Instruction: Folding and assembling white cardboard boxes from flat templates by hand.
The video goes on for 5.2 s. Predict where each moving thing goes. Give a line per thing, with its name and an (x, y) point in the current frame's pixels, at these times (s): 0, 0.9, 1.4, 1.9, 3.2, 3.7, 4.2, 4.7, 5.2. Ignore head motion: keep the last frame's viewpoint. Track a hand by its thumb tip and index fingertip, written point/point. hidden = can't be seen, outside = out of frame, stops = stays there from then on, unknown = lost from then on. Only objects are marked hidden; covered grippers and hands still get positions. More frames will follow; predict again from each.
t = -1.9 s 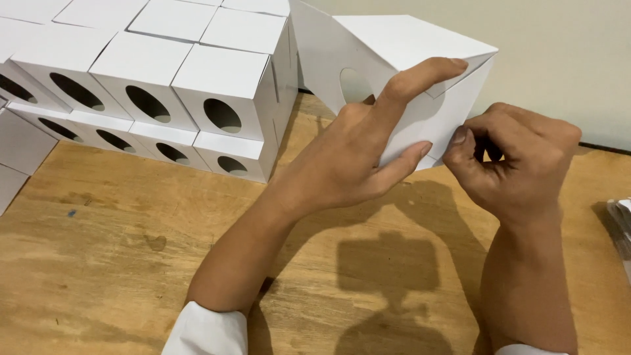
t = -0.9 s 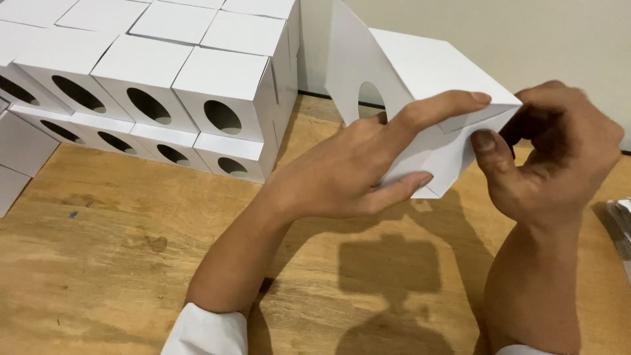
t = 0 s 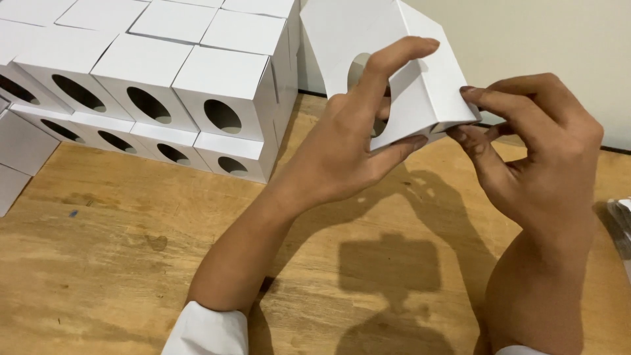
white cardboard box with oval window: (399, 79) (381, 79) (416, 130) (407, 170) (439, 148) (425, 164) (441, 174) (430, 158) (437, 164)
left hand: (428, 142)/(428, 51) (421, 143)/(445, 77) (427, 177)/(421, 159) (416, 204)/(417, 198) (419, 160)/(400, 121) (396, 139)/(403, 116) (430, 186)/(427, 140) (421, 171)/(420, 132) (429, 187)/(434, 158)
right hand: (460, 116)/(471, 90) (457, 113)/(443, 113) (465, 132)/(461, 122) (425, 200)/(424, 189) (470, 174)/(471, 160) (425, 207)/(427, 205) (420, 201)/(440, 186) (419, 204)/(482, 162) (452, 183)/(450, 182)

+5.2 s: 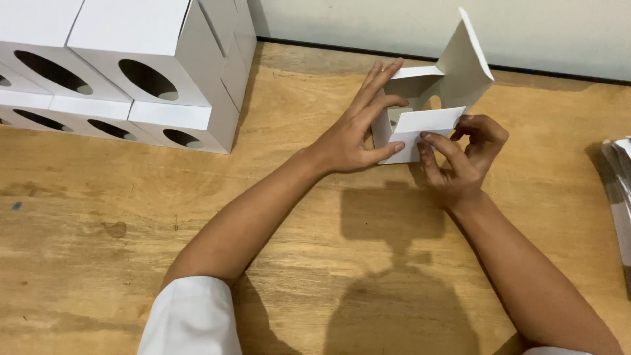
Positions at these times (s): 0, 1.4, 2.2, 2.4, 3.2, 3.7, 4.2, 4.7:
white cardboard box with oval window: (414, 116) (411, 108) (411, 109) (413, 108) (412, 107) (411, 108) (409, 110) (399, 120)
left hand: (405, 144)/(410, 109) (412, 140)/(415, 130) (412, 141)/(415, 132) (414, 141)/(418, 133) (412, 141)/(414, 135) (413, 140)/(414, 137) (412, 140)/(414, 137) (379, 103)/(373, 76)

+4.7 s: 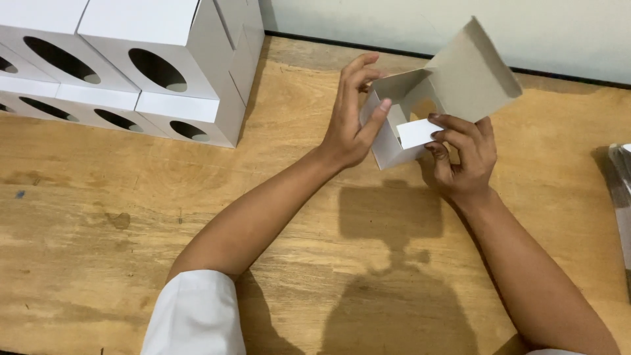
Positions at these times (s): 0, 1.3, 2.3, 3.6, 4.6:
white cardboard box with oval window: (407, 118) (428, 136) (436, 157) (437, 153) (438, 151)
left hand: (387, 100)/(382, 73) (409, 124)/(398, 122) (446, 154)/(445, 153) (439, 152)/(440, 126) (425, 130)/(436, 121)
right hand: (437, 133)/(438, 139) (458, 144)/(453, 112) (464, 162)/(475, 155) (466, 146)/(470, 130) (470, 130)/(474, 125)

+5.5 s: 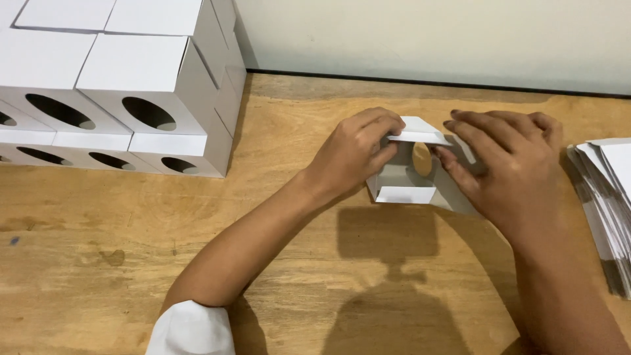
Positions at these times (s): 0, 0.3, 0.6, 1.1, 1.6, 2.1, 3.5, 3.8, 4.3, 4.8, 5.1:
white cardboard box with oval window: (411, 162) (404, 136) (401, 133) (395, 141) (403, 143) (409, 143) (399, 151) (397, 148) (399, 146) (393, 147) (376, 136)
left hand: (394, 143)/(399, 132) (368, 129)/(383, 116) (393, 138)/(381, 112) (380, 142)/(372, 122) (382, 150)/(379, 134) (378, 151)/(381, 109) (388, 165)/(384, 119) (379, 153)/(387, 120) (383, 167)/(389, 135) (370, 137)/(373, 114) (336, 101)/(357, 104)
right hand: (438, 148)/(449, 126) (455, 148)/(487, 89) (452, 133)/(492, 73) (435, 137)/(445, 102) (440, 143)/(452, 104) (448, 151)/(435, 127) (419, 171)/(403, 157) (412, 160)/(411, 139) (414, 154)/(406, 145) (416, 175)/(435, 128) (387, 175)/(405, 130)

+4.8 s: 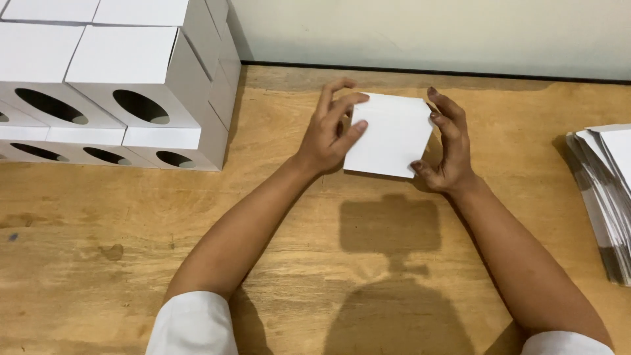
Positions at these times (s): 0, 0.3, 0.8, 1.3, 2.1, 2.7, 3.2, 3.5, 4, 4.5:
white cardboard box with oval window: (388, 135) (371, 125) (387, 123) (385, 123) (385, 135) (387, 132) (387, 132) (388, 132) (384, 116) (383, 125)
left hand: (365, 125)/(367, 102) (330, 90)/(352, 93) (377, 154)/(365, 90) (364, 136)/(358, 89) (348, 136)/(364, 103) (351, 130)/(366, 100) (350, 130)/(366, 101) (352, 131)/(366, 100) (369, 154)/(362, 89) (373, 142)/(361, 84)
right hand: (412, 163)/(430, 115) (383, 164)/(400, 118) (410, 136)/(419, 101) (410, 145)/(421, 95) (419, 165)/(421, 108) (421, 159)/(423, 107) (420, 159)/(422, 107) (418, 158)/(422, 106) (411, 142)/(419, 119) (428, 143)/(411, 103)

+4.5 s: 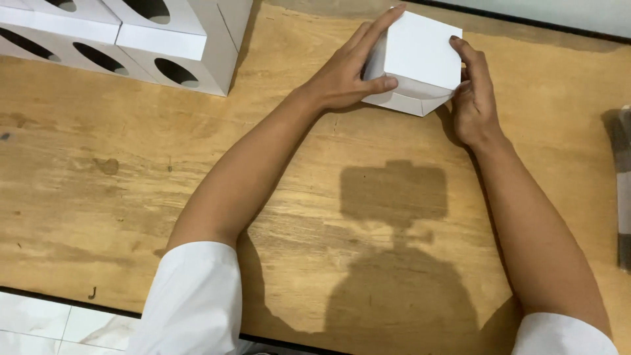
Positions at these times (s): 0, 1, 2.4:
white cardboard box with oval window: (416, 63) (406, 70) (318, 159)
left hand: (401, 82)/(400, 8) (380, 45)/(392, 24) (234, 177)/(211, 97)
right hand: (466, 90)/(454, 42) (442, 91)/(455, 38) (352, 199)/(333, 192)

